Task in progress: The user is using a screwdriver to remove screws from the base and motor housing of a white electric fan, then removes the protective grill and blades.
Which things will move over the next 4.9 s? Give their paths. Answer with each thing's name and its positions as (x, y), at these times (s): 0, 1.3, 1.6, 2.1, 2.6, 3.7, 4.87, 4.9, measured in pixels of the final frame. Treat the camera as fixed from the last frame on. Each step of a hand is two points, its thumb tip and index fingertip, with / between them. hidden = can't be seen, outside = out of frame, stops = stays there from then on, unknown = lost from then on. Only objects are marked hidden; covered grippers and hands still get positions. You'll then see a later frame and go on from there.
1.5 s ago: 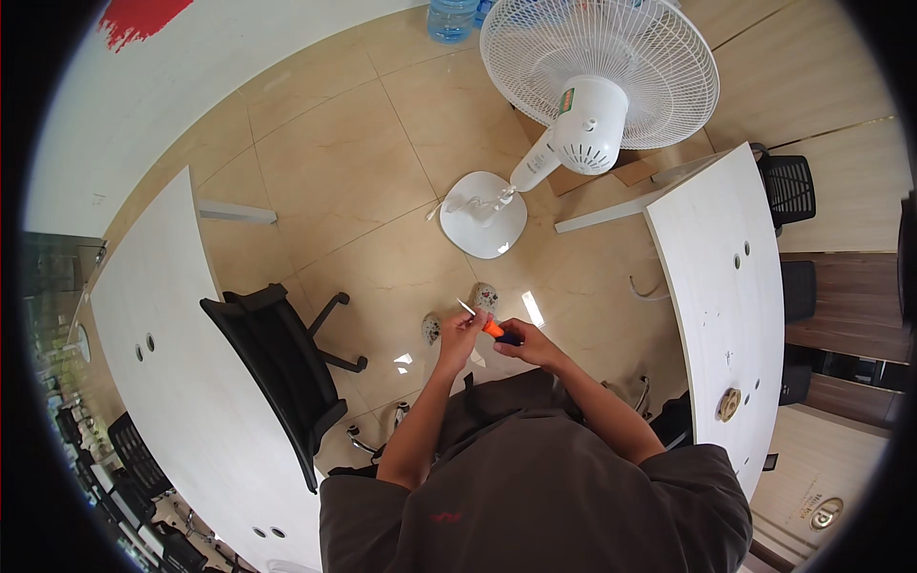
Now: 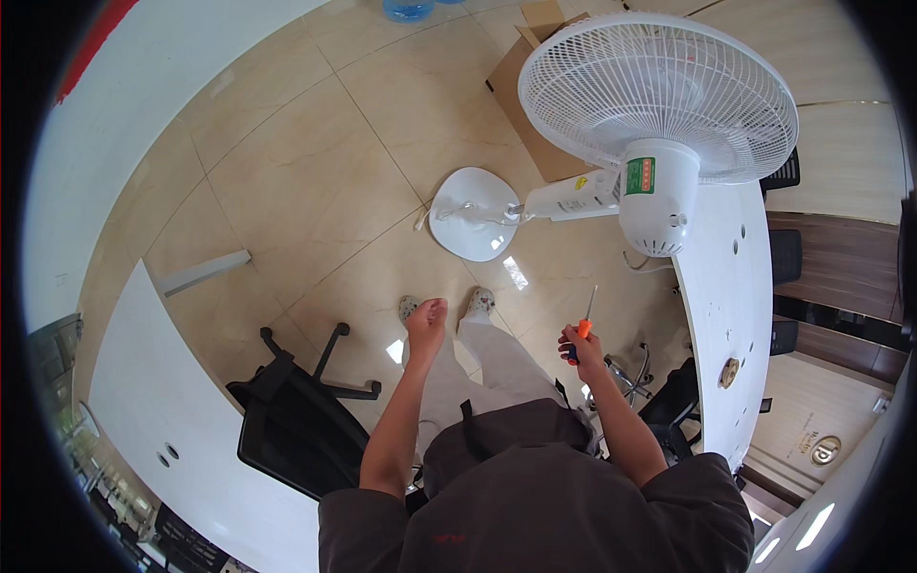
orange and blue screwdriver: (583, 329) (562, 193) (557, 192) (554, 193) (553, 191) (561, 192) stops
white electric fan head with column: (656, 175) (591, 144) (594, 142) (590, 137) (592, 123) (577, 154) (578, 140) (578, 139)
left hand: (444, 303)/(442, 303) (521, 199)/(510, 197) (518, 194)/(510, 201) (517, 198)/(511, 193) (515, 197)/(509, 191) (526, 204)/(514, 202) (518, 211)/(508, 200) (516, 211)/(507, 201)
right hand: (568, 327)/(565, 333) (555, 187)/(555, 168) (544, 188)/(544, 171) (544, 189)/(539, 173) (543, 189)/(538, 172) (548, 188)/(542, 174) stops

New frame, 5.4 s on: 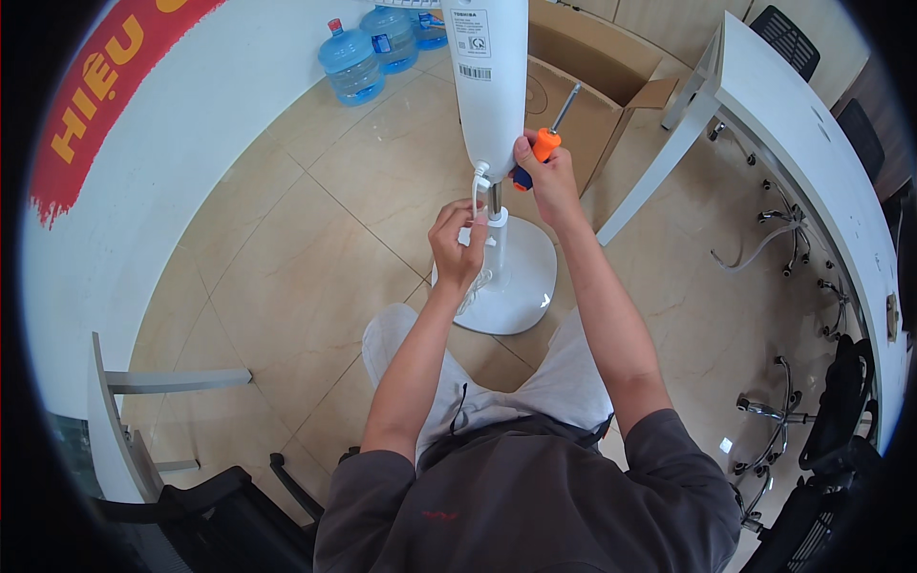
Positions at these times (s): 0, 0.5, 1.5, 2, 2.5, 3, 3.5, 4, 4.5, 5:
orange and blue screwdriver: (545, 145) (545, 145) (547, 143) (546, 140) (552, 138) (593, 168) (557, 503) (586, 533) (637, 522) (820, 381)
white electric fan head with column: (486, 29) (485, 27) (488, 44) (489, 50) (495, 53) outside stops
left hand: (483, 217)/(472, 198) (480, 220)/(472, 187) (500, 183)/(485, 184) (495, 192)/(477, 187) (500, 178)/(487, 175) (446, 285)/(445, 284) (497, 328)/(494, 331) (546, 355)/(541, 355) (576, 356)/(570, 353) (393, 464)/(393, 471)
right hand: (516, 138)/(506, 136) (516, 138)/(508, 136) (519, 136)/(512, 138) (521, 132)/(511, 135) (525, 130)/(517, 135) (568, 168)/(567, 160) (548, 499)/(545, 500) (585, 521)/(582, 523) (636, 517)/(635, 520) (818, 368)/(815, 369)

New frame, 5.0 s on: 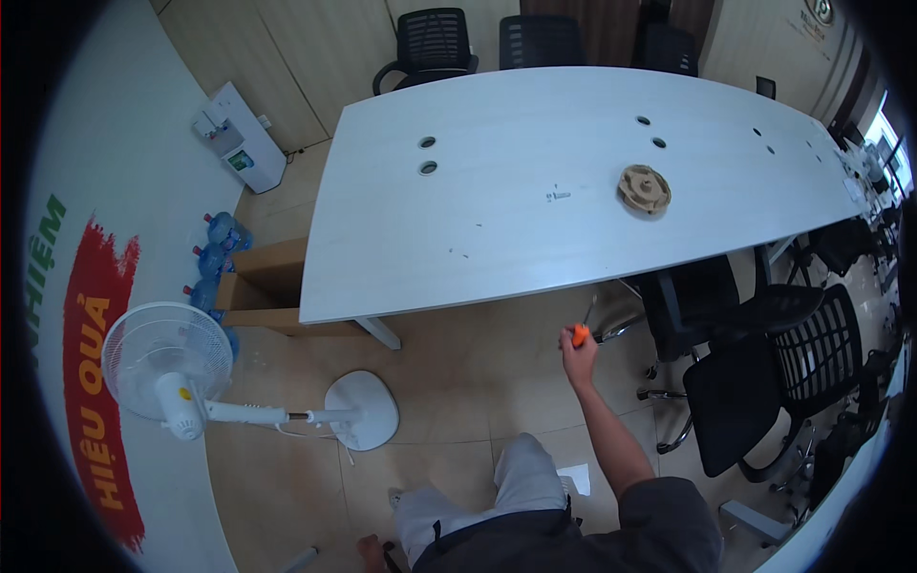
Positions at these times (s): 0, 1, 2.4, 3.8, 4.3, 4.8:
orange and blue screwdriver: (580, 334) (502, 383) (535, 418) (599, 439) (573, 445) (557, 396)
white electric fan head with column: (181, 394) (200, 399) (170, 392) (347, 185) (361, 160) (365, 140)
left hand: (374, 534)/(379, 538) (267, 427)/(234, 428) (212, 403)/(201, 399) (363, 219)/(353, 220) (383, 198)/(374, 202) (392, 176)/(391, 179)
right hand: (564, 331)/(566, 332) (492, 386)/(495, 390) (525, 421)/(529, 422) (583, 440)/(585, 442) (559, 442)/(561, 446) (544, 395)/(548, 401)

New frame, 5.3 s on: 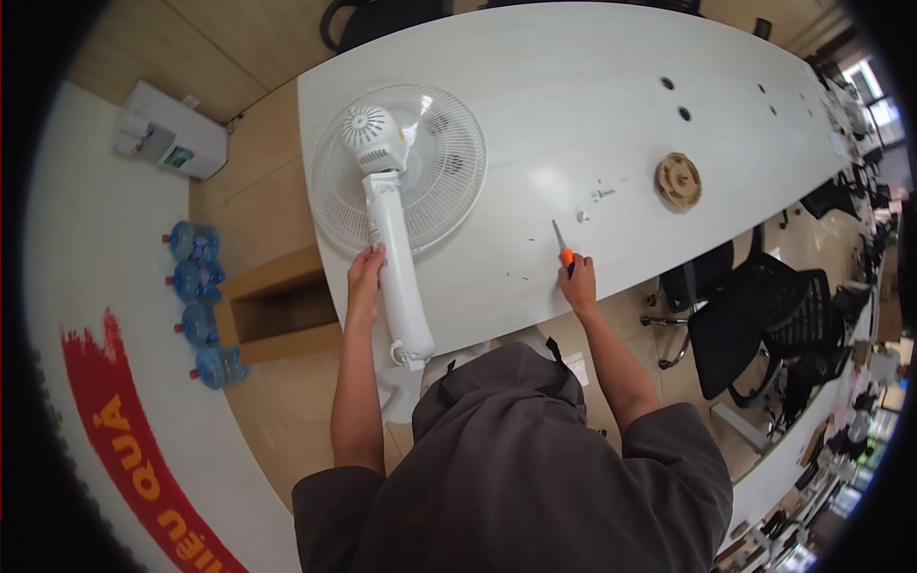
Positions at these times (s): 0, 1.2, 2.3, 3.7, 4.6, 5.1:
white electric fan head with column: (380, 166) (404, 165) (421, 167) (441, 178) (432, 192) (397, 214)
left hand: (382, 248)/(385, 249) (449, 311)/(426, 291) (467, 316)/(462, 294) (502, 339)/(516, 321) (488, 339)/(488, 311) (462, 352)/(454, 331)
right hand: (562, 271)/(570, 258) (415, 295)/(453, 246) (421, 243)/(447, 192) (434, 265)/(455, 207) (434, 291)/(461, 238) (412, 311)/(433, 254)

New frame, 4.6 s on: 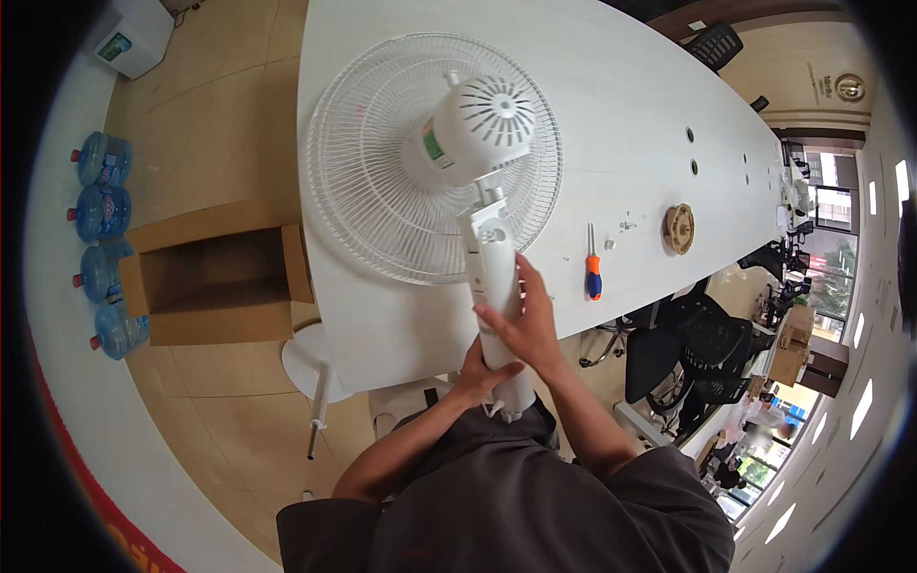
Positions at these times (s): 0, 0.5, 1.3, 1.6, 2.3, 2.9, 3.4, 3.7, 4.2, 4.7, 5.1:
white electric fan head with column: (480, 179) (421, 192) (431, 178) (461, 175) (484, 178) (520, 237) (492, 201) (475, 189) stops
left hand: (520, 365)/(505, 326) (484, 374)/(460, 342) (524, 355)/(474, 346) (576, 349)/(530, 323) (544, 349)/(528, 322) (487, 359)/(549, 344) (472, 361)/(506, 326) (463, 355)/(496, 319) (454, 356)/(499, 324) (460, 357)/(503, 326) (462, 354)/(504, 323)
right hand: (478, 312)/(521, 253) (453, 337)/(487, 267) (479, 309)/(479, 245) (538, 269)/(493, 255) (594, 382)/(579, 346) (542, 433)/(561, 410) (513, 421)/(533, 390) (497, 414)/(518, 388) (495, 419)/(525, 392) (499, 420)/(529, 392) (502, 414)/(529, 386)

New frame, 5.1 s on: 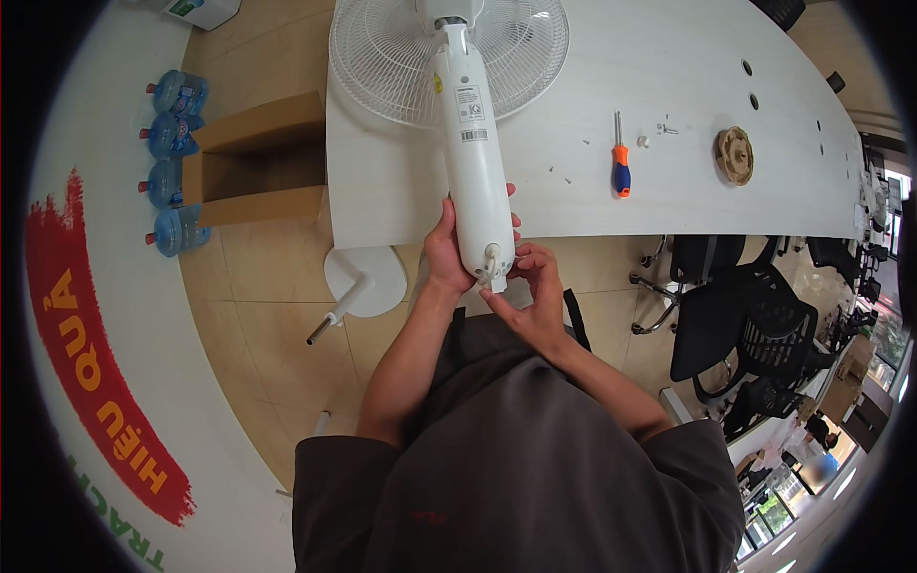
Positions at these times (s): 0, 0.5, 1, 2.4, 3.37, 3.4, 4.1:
white electric fan head with column: (453, 32) (463, 33) (468, 37) (467, 52) (461, 18) (459, 14) (454, 23)
left hand: (440, 196)/(496, 179) (505, 196)/(484, 171) (412, 159)/(418, 155) (375, 100)/(386, 106) (362, 68)/(341, 86) (356, 63)/(331, 84) (493, 30)/outside
right hand: (486, 293)/(521, 262) (510, 202)/(542, 167) (489, 183)/(528, 139) (493, 180)/(534, 125) outside outside (495, 19)/(470, 23)

